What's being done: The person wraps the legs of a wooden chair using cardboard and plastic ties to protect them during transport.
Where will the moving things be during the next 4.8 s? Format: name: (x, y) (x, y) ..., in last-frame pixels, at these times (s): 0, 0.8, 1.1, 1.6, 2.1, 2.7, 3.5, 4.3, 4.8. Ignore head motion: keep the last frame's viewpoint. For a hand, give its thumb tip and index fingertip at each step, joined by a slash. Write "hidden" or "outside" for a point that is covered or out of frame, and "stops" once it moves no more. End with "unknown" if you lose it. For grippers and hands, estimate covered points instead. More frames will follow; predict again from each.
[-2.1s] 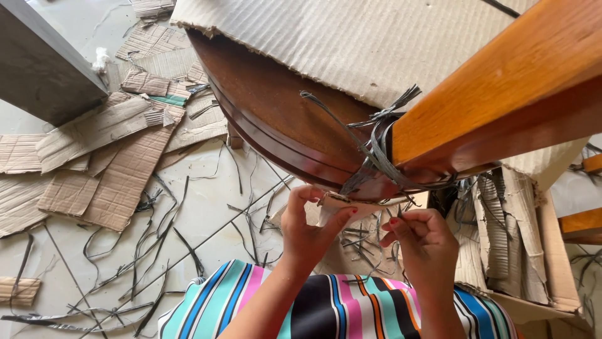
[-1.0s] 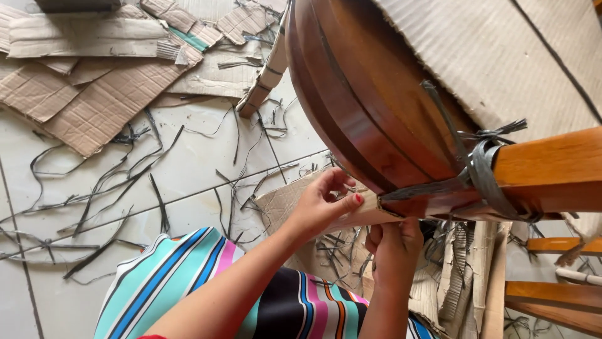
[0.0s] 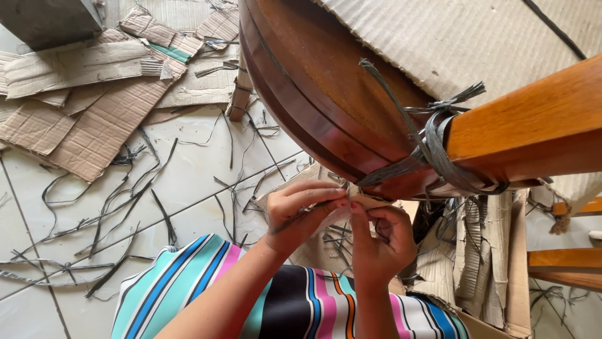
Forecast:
dark grey plastic tie: (325, 204) (374, 220) (373, 224) (375, 220) (374, 219) (360, 223) (359, 211) (366, 210) (369, 211)
left hand: (341, 205)/(342, 195) (365, 214)/(369, 214) (362, 222)/(378, 218) (365, 223)/(378, 220) (366, 227)/(376, 220) (349, 230)/(359, 236) (332, 205)/(341, 219) (335, 207)/(343, 214) (343, 208)/(346, 217)
right hand: (357, 207)/(370, 213) (370, 242)/(372, 236) (362, 238)/(362, 231) (388, 228)/(387, 218) (379, 225)/(380, 221) (367, 224)/(363, 215) (400, 212)/(389, 217) (402, 229)/(400, 228) (384, 219)/(386, 222)

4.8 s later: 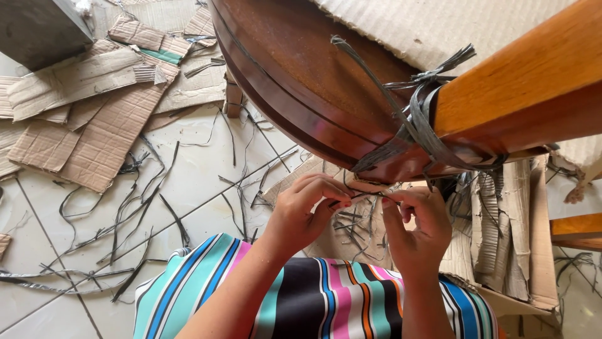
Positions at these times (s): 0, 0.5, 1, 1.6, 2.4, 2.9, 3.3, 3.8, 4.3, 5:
dark grey plastic tie: (369, 194) (373, 195) (375, 194) (376, 194) (374, 192) (351, 183) (346, 182) (356, 184) (352, 199) (350, 188)
left hand: (341, 194)/(345, 203) (337, 199)/(355, 215) (357, 204)/(363, 212) (356, 204)/(361, 210) (358, 203)/(361, 206) (324, 174)/(324, 180) (323, 159)/(321, 166) (349, 183)/(350, 172) (352, 189)/(352, 190) (349, 200)/(347, 193)
right hand: (386, 200)/(388, 203) (400, 204)/(401, 200) (379, 218)/(392, 194) (370, 215)/(376, 204) (380, 206)/(392, 179) (365, 196)/(367, 195) (360, 197)/(361, 198) (366, 203)/(370, 204) (353, 210)/(345, 208) (356, 192)/(364, 196)

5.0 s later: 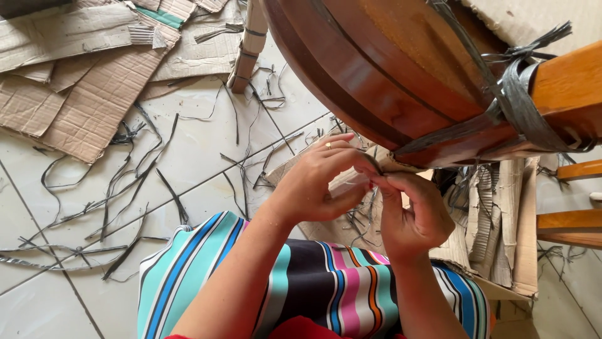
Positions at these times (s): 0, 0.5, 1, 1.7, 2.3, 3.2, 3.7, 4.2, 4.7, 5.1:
dark grey plastic tie: hidden hidden hidden hidden hidden (398, 207) (432, 193) (394, 183) (346, 159) (355, 195)
left hand: (375, 182)/(372, 175) (366, 154)/(362, 156) (367, 171)/(358, 153) (365, 167)/(343, 163) (327, 236)/(322, 222) (312, 211)/(306, 196) (330, 200)/(334, 167) (330, 184)/(334, 159) (326, 165)/(334, 159) (334, 210)/(334, 212)
right hand: (379, 174)/(388, 179) (370, 174)/(371, 178) (379, 171)/(376, 173) (385, 181)/(386, 183) (369, 206)/(364, 203) (401, 226)/(399, 224) (439, 201)/(443, 197) (400, 186)/(402, 182) (380, 185)/(379, 195) (371, 204)/(371, 202)

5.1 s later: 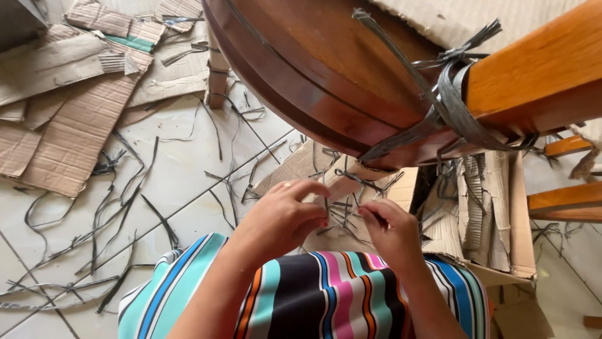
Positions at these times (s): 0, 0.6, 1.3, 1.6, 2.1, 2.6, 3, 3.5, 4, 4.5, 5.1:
dark grey plastic tie: (340, 202) (347, 210) (328, 191) (330, 200) (329, 198) (330, 203) (340, 208) (303, 182) (315, 203) (338, 209) (323, 182)
left hand: (320, 221)/(320, 222) (343, 215)/(344, 218) (342, 242)/(342, 255) (309, 190)/(318, 179) (300, 202)/(308, 211) (290, 241)/(295, 242) (339, 194)/(354, 210) (310, 192)/(314, 210) (325, 201)/(332, 219) (300, 182)/(304, 201) (317, 178)/(324, 151)
right hand: (359, 209)/(359, 206) (347, 231)/(350, 214) (334, 196)/(321, 207) (334, 211)/(331, 230) (330, 218)/(326, 231) (336, 218)/(335, 238) (332, 238)/(334, 256) (349, 240)/(352, 251) (371, 227)/(380, 192) (385, 232)/(382, 232) (376, 177)/(373, 180)

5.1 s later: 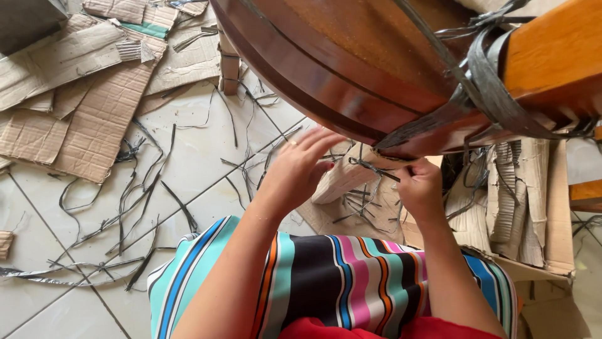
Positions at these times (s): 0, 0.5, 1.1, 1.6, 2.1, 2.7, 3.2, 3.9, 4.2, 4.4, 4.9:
dark grey plastic tie: (339, 169) (344, 190) (352, 207) (352, 209) (355, 202) (360, 204) (350, 202) (350, 202) (349, 204) (340, 199) (344, 193)
left hand: (331, 166)/(338, 137) (332, 211)/(332, 210) (349, 204)/(353, 209) (349, 203)/(349, 209) (350, 209)/(349, 208) (343, 208)/(347, 207) (344, 207)/(349, 203) (342, 205)/(340, 195) (334, 205)/(338, 201) (337, 204)/(340, 200) (337, 208)/(342, 189)
right hand: (396, 165)/(392, 168) (369, 199)/(369, 198) (340, 238)/(345, 229) (341, 306)/(342, 315) (452, 273)/(444, 279) (382, 210)/(384, 212) (365, 218)/(361, 206) (392, 194)/(393, 191) (398, 205)/(428, 180) (337, 219)/(345, 206) (341, 205)/(342, 200)

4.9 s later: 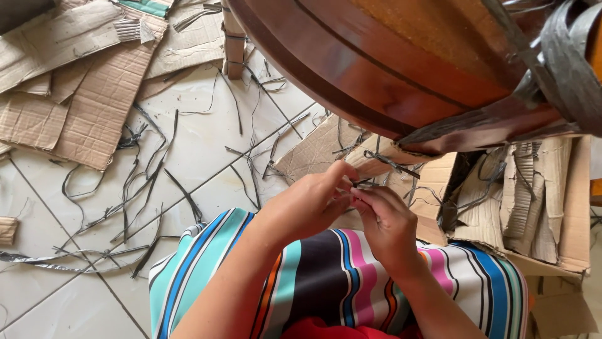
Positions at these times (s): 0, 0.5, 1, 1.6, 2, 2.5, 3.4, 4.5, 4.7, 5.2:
dark grey plastic tie: (357, 186) (346, 189) (353, 195) (336, 179) (344, 168) (350, 169) (349, 172) (351, 176) (346, 171) (346, 176)
left hand: (349, 200)/(354, 181) (331, 192)/(334, 189) (352, 197)/(342, 200) (313, 160)/(304, 166) (319, 132)/(318, 144) (333, 149)/(324, 158) (347, 178)/(348, 175) (346, 181)/(347, 180) (343, 181)/(344, 181) (335, 179)/(342, 183)
right hand: (353, 198)/(354, 193) (349, 210)/(346, 213) (357, 211)/(354, 217) (356, 207)/(357, 196) (357, 212)/(358, 213) (370, 202)/(374, 203) (326, 216)/(324, 211) (352, 175)/(354, 174) (346, 174)/(353, 173) (341, 185)/(345, 177)

